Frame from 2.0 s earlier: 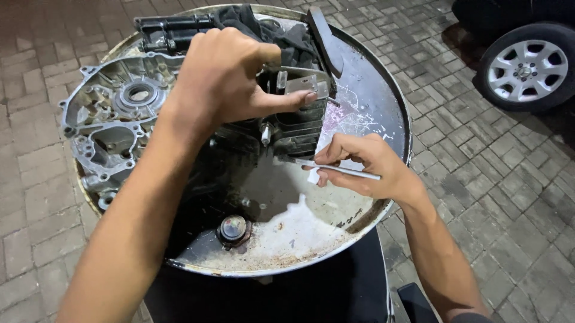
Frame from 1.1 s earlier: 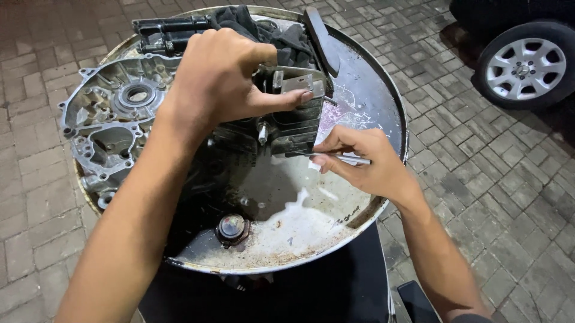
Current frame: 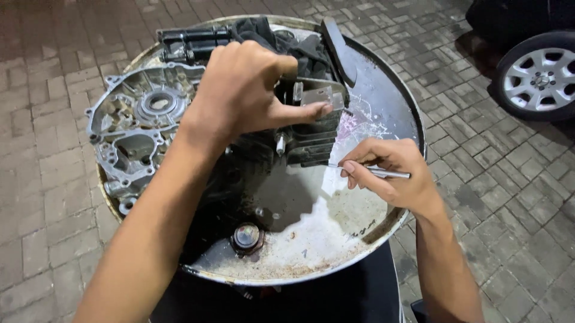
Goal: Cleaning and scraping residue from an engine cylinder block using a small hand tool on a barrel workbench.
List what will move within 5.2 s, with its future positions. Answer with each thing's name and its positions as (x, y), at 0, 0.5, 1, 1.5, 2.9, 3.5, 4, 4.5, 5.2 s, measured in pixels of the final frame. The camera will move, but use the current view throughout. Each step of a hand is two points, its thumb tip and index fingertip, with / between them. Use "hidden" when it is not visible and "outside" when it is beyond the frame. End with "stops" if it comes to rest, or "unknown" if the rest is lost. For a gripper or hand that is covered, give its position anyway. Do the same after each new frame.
left hand: (331, 111)/(263, 93) (332, 109)/(260, 88) (332, 106)/(265, 94) (342, 91)/(270, 98) (337, 82)/(266, 97) stops
right hand: (343, 166)/(345, 171) (340, 172)/(349, 175) (338, 172)/(340, 169) (345, 169)/(348, 167) (339, 169)/(350, 175) (341, 171)/(356, 179) (348, 157)/(364, 170) (351, 154)/(357, 161) (341, 163)/(355, 173)

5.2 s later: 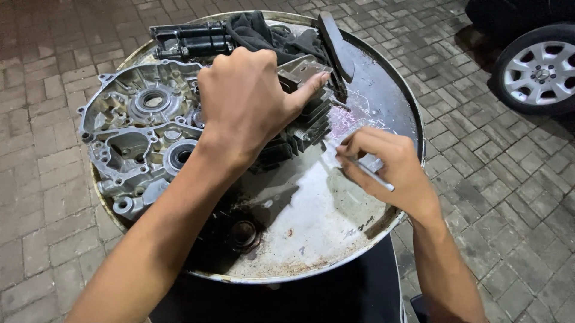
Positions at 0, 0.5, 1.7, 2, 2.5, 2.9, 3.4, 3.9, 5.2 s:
black finned engine cylinder block: (294, 121) (294, 120) (295, 119) (295, 119) (295, 119) (295, 119) (296, 119) (291, 123) (285, 133)
thin silver scraper knife: (362, 167) (366, 168) (361, 174) (362, 169) (360, 175) (362, 170) (363, 168) (364, 176) (376, 175)
left hand: (333, 77)/(258, 99) (329, 75)/(258, 92) (328, 75)/(260, 89) (329, 74)/(258, 96) (331, 76)/(259, 95) (329, 75)/(259, 93) (331, 76)/(259, 92) (328, 98)/(260, 89) (322, 118)/(258, 96)
right hand: (337, 159)/(352, 170) (341, 162)/(354, 173) (334, 167)/(353, 175) (340, 163)/(350, 170) (336, 164)/(351, 172) (337, 164)/(351, 172) (341, 162)/(354, 169) (333, 174)/(333, 171) (347, 177)/(342, 171)

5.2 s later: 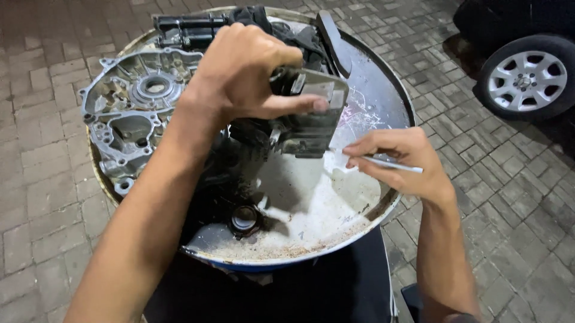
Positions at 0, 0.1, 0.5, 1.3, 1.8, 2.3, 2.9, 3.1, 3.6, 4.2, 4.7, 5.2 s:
black finned engine cylinder block: (292, 119) (292, 117) (293, 117) (292, 117) (293, 111) (294, 119) (288, 106) (288, 107) (267, 104) (263, 98) stops
thin silver scraper knife: (377, 161) (376, 169) (377, 163) (373, 175) (373, 167) (374, 169) (370, 153) (361, 149) (346, 127) (330, 79) (335, 94) (329, 92)
left hand: (328, 105)/(266, 83) (325, 85)/(266, 79) (323, 77)/(267, 80) (319, 78)/(271, 79) (321, 73)/(267, 78) (329, 109)/(266, 73) (327, 69)/(256, 75) (314, 69)/(259, 76) (285, 64)/(237, 79) (276, 50)/(229, 64) (274, 47)/(232, 72) (281, 54)/(228, 74)
right hand: (350, 163)/(345, 157) (348, 174)/(342, 164) (351, 167)/(346, 160) (348, 180)/(340, 171) (346, 165)/(344, 158) (348, 165)/(344, 160) (360, 155)/(358, 143) (356, 155)/(352, 140) (328, 130)/(332, 134) (313, 97)/(321, 93) (321, 103)/(324, 106) (307, 102)/(307, 103)

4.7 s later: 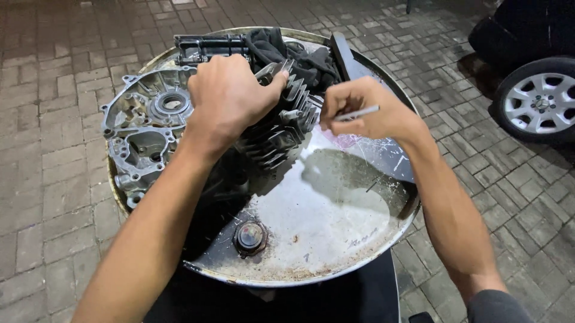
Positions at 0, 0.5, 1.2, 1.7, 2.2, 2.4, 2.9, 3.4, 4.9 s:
black finned engine cylinder block: (274, 119) (273, 121) (281, 110) (277, 130) (273, 133) stops
thin silver scraper knife: (346, 117) (339, 115) (345, 94) (346, 96) (351, 103) (355, 109) (354, 122) (350, 128) (353, 114)
left hand: (287, 70)/(245, 92) (293, 77)/(241, 94) (284, 83)/(253, 99) (278, 100)/(250, 93) (285, 100)/(262, 92) (282, 103)/(259, 88) (290, 101)/(259, 86) stops
right hand: (332, 125)/(334, 129) (318, 124)/(318, 125) (328, 106)/(319, 105) (320, 114)/(315, 109) (325, 123)/(324, 121) (328, 128)/(326, 125) (328, 142)/(321, 141) (324, 140)/(315, 138) (324, 127)/(328, 127)

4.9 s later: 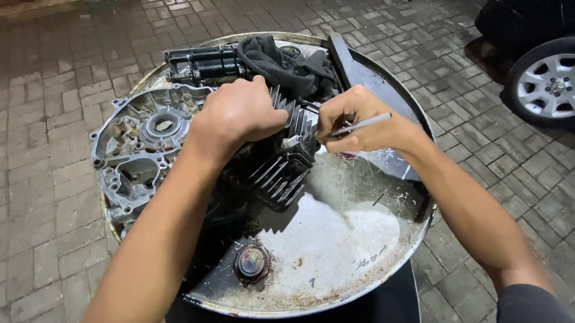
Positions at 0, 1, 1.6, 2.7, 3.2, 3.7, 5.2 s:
thin silver scraper knife: (354, 127) (356, 141) (357, 133) (355, 131) (358, 139) (351, 147) (356, 130)
right hand: (324, 141)/(327, 142) (324, 159)/(319, 158) (326, 146)/(321, 148) (323, 144)/(322, 143) (325, 155)/(318, 156) (325, 155)/(319, 156) (325, 140)/(327, 140)

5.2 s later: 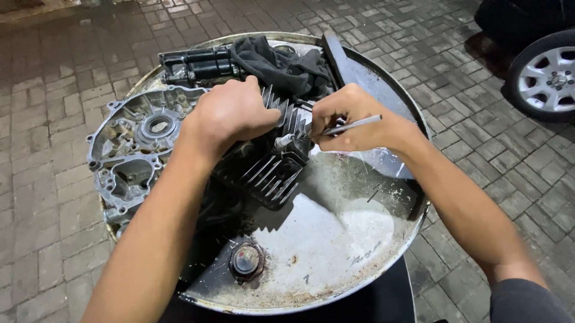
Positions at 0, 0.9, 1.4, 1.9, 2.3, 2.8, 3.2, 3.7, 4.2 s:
thin silver scraper knife: (347, 127) (345, 136) (345, 131) (344, 129) (347, 127) (345, 133) (329, 114) (338, 118) (337, 120)
left hand: (277, 112)/(249, 98) (278, 112)/(249, 98) (280, 112)/(249, 98) (279, 113)/(249, 99) (278, 114)/(254, 103) (276, 113)/(259, 112) (277, 111)/(260, 114) stops
right hand: (316, 137)/(318, 137) (317, 148)/(309, 150) (316, 144)/(311, 143) (318, 141)/(316, 142) (319, 142)/(315, 144) (317, 147)/(319, 149) (315, 138)/(312, 134) (316, 142)/(314, 143) (317, 145)/(315, 145)

